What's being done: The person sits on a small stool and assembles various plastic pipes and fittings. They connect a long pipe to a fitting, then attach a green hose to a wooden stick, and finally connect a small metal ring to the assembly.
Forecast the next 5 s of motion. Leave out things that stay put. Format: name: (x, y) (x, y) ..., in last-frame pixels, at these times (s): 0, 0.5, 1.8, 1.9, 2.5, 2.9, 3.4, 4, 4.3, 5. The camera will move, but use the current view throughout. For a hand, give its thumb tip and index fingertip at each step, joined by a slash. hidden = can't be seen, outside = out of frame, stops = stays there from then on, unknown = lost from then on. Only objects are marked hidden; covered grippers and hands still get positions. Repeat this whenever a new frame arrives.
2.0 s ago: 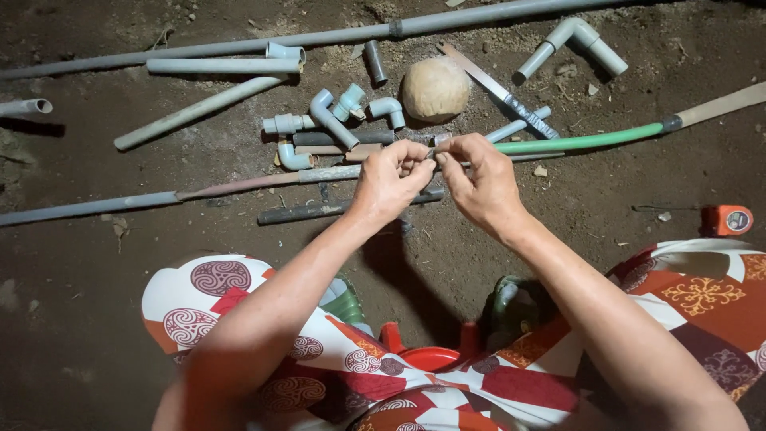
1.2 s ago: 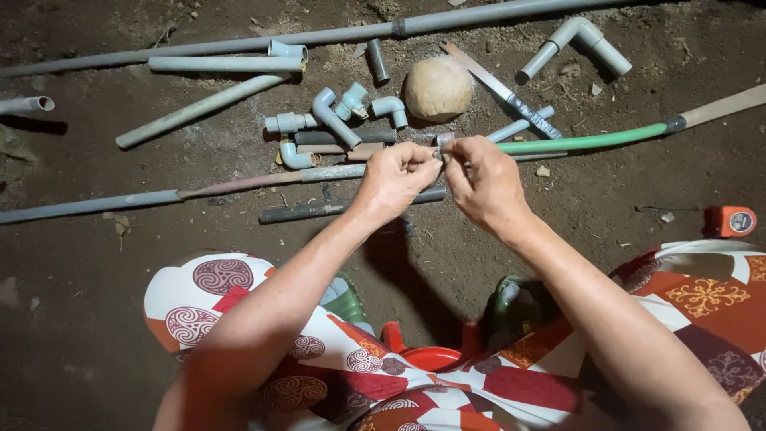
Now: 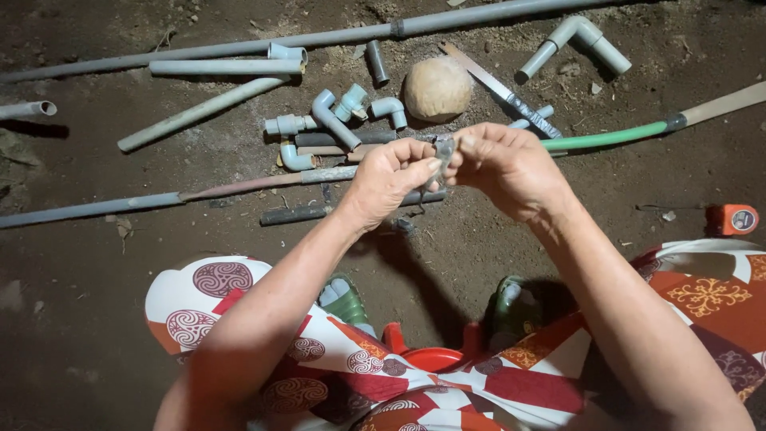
dark rubber strip: (442, 153) (436, 149) (443, 151) (443, 151) (451, 157) (442, 156) (447, 161) (441, 158) (442, 151) (405, 115)
left hand: (440, 164)/(443, 155) (432, 161)/(433, 150) (432, 163)/(440, 149) (432, 164)/(440, 150) (446, 167)/(447, 156) (435, 162)/(440, 157) (436, 164)/(444, 156) (439, 157)/(444, 150) (445, 157)/(447, 152) (412, 119)/(413, 127)
right hand: (465, 140)/(456, 141) (453, 159)/(447, 151) (456, 155)/(452, 150) (457, 155)/(453, 148) (461, 156)/(454, 149) (457, 158)/(451, 151) (456, 161)/(452, 154) (461, 152)/(451, 136) (446, 153)/(449, 148) (459, 155)/(459, 142)

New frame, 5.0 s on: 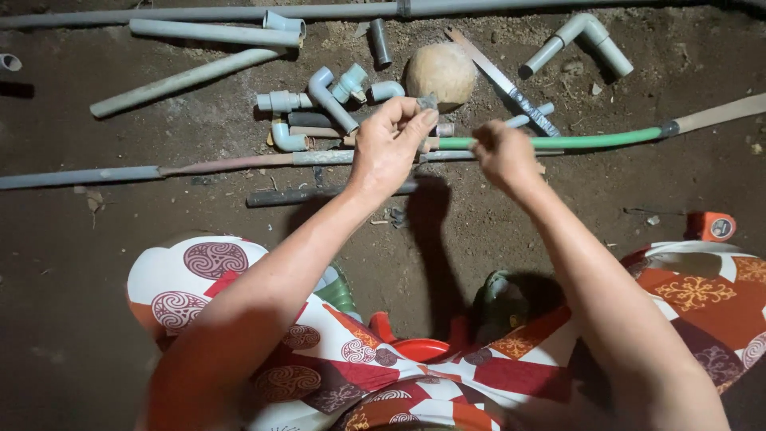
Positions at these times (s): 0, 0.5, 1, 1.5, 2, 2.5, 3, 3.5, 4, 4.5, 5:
dark rubber strip: (427, 105) (397, 108) (403, 118) (405, 133) (410, 133) (415, 132) (421, 132) (444, 131) (431, 138) (434, 144) (436, 143)
green hose with tan ends: (580, 142) (582, 113) (621, 71) (622, 175) (704, 219) (698, 207) (664, 181) (634, 178) (637, 191) (661, 200) (644, 190)
left hand: (435, 110)/(434, 119) (401, 116)/(401, 123) (406, 127)/(408, 123) (422, 132)/(426, 122) (432, 139)/(439, 128) (418, 134)/(424, 135) (420, 146)/(419, 155) (454, 138)/(449, 172) (451, 77)/(446, 98) (439, 104)/(432, 113) (446, 99)/(422, 96)
right hand: (470, 149)/(470, 136) (453, 132)/(450, 123) (453, 65)/(460, 33) (454, 148)/(456, 96) (457, 169)/(443, 98) (456, 152)/(441, 111) (449, 119)/(440, 85) (436, 130)/(431, 107) (435, 155)/(434, 135) (444, 166)/(445, 152) (444, 161)/(445, 133)

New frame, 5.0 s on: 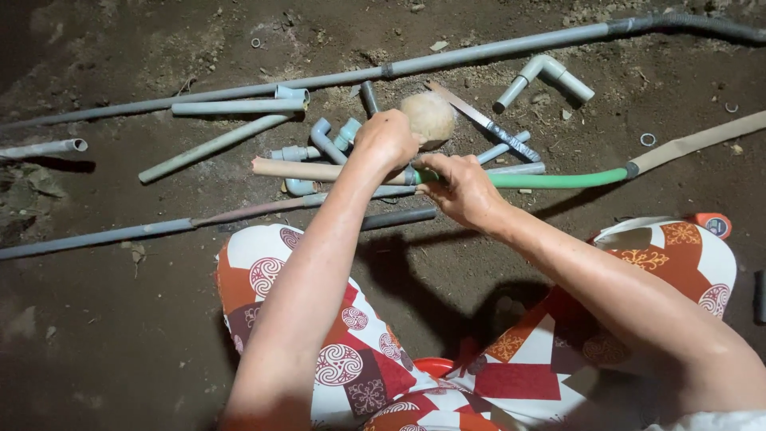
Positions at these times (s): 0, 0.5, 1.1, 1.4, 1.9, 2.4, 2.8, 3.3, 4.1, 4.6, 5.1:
dark rubber strip: (409, 176) (408, 180) (427, 152) (426, 150) (419, 144) (417, 142) (420, 139) (415, 145) (407, 166) (404, 176) (402, 168)
green hose with tan ends: (541, 182) (537, 184) (564, 176) (571, 177) (562, 171) (566, 175) (564, 173) (550, 165) (538, 184) (537, 194) (532, 187)
left hand: (414, 140)/(397, 140) (412, 112)/(386, 103) (404, 165)/(390, 120) (410, 149)/(407, 140) (427, 170)/(413, 151) (420, 156)/(411, 165) (409, 155)/(408, 161) (419, 183)/(417, 192) (412, 146)/(403, 161) (408, 147)/(402, 160) (413, 99)/(404, 103)
right hand: (416, 190)/(413, 166) (419, 188)/(400, 164) (429, 165)/(414, 134) (425, 162)/(412, 134) (420, 153)/(409, 125) (421, 157)/(402, 126) (423, 154)/(408, 128) (415, 143)/(409, 115) (404, 184)/(410, 179) (414, 194)/(413, 178) (411, 178)/(403, 165)

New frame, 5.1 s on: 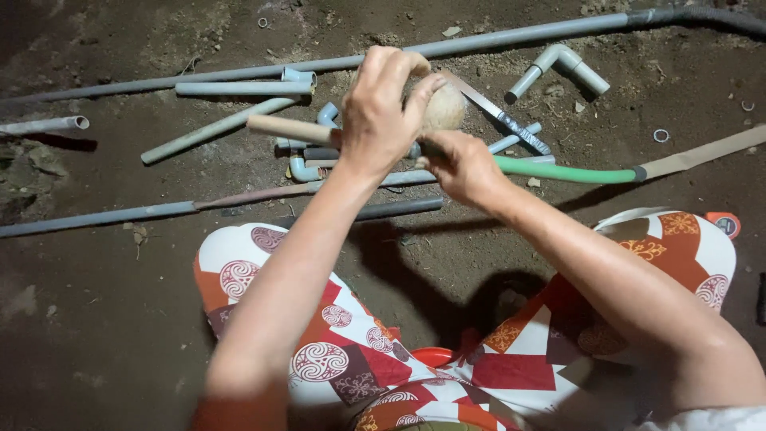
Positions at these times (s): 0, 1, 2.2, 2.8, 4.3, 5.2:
dark rubber strip: (415, 148) (430, 99) hidden (403, 150) (419, 121) (411, 118)
green hose with tan ends: (548, 171) (618, 170) (557, 163) (543, 182) (587, 170) (564, 162)
left hand: (430, 75)/(420, 79) (411, 131)/(414, 124) (418, 112)/(410, 119) (403, 117)/(396, 127) (403, 141)/(404, 147) (404, 139)/(404, 140)
right hand: (423, 159)/(416, 146) (437, 114)/(422, 95) (411, 135)/(412, 130) (414, 173)/(411, 161) (419, 144)/(410, 120) (417, 137)/(403, 110)

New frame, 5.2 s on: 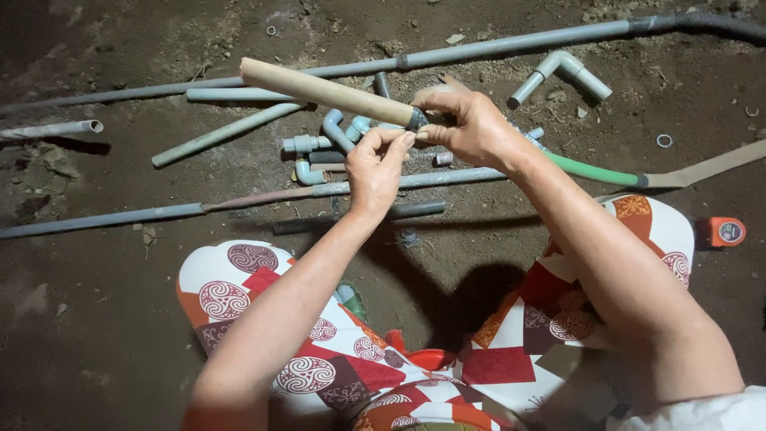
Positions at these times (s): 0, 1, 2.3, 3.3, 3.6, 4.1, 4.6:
dark rubber strip: (415, 120) (376, 120) (416, 146) (394, 116) hidden hidden hidden
green hose with tan ends: (565, 164) (534, 161) (561, 149) (515, 152) (449, 109) (562, 102) (546, 113)
left hand: (408, 140)/(408, 141) (391, 122)/(387, 125) (442, 145)/(434, 131) (385, 128)/(366, 128) (437, 107)/(413, 106) (432, 100)/(413, 97) (414, 140)/(410, 149)
right hand: (421, 138)/(408, 111) (394, 127)/(381, 116) (686, 125)/(681, 127) (393, 143)/(381, 120) (430, 126)/(411, 100) (433, 96)/(424, 84) (426, 141)/(411, 126)

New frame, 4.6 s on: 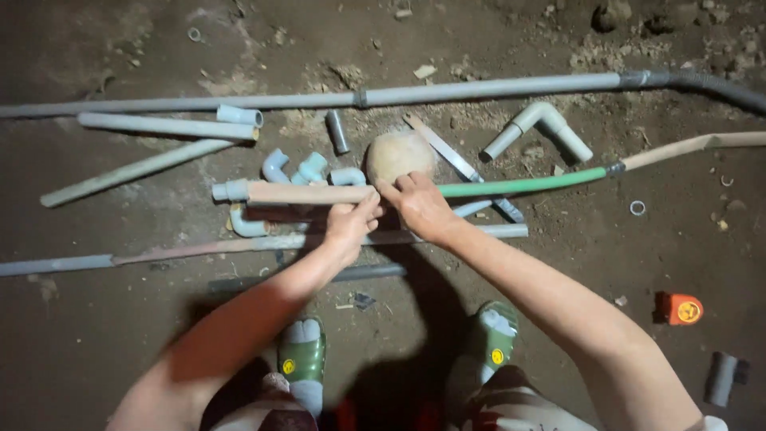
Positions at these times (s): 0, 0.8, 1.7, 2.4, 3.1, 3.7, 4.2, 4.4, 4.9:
dark rubber strip: hidden hidden (413, 170) (421, 187) (421, 210) (421, 210) (403, 196) hidden hidden
green hose with tan ends: (527, 184) (506, 176) (500, 172) (470, 184) (463, 200) (463, 200) (486, 171) (490, 167) (562, 167)
long grey pipe with reddish section: (186, 250) (186, 250) (186, 250) (186, 250) (186, 250) (101, 229) (81, 234) (98, 231) (108, 228)
left hand: (379, 193)/(375, 196) (346, 231)/(345, 227) (281, 219)/(278, 221) (275, 237)/(280, 230) (244, 243)/(253, 235) (206, 229)/(206, 224) (297, 244)/(295, 223) (295, 247)/(294, 226) (263, 243)/(268, 221)
right hand: (393, 196)/(376, 178) (401, 199)/(380, 179) (423, 174)/(397, 149) (420, 191)/(402, 160) (421, 236)/(423, 230) (429, 243)/(432, 232) (389, 223)/(381, 204) (387, 213)/(378, 196) (466, 205)/(458, 192)

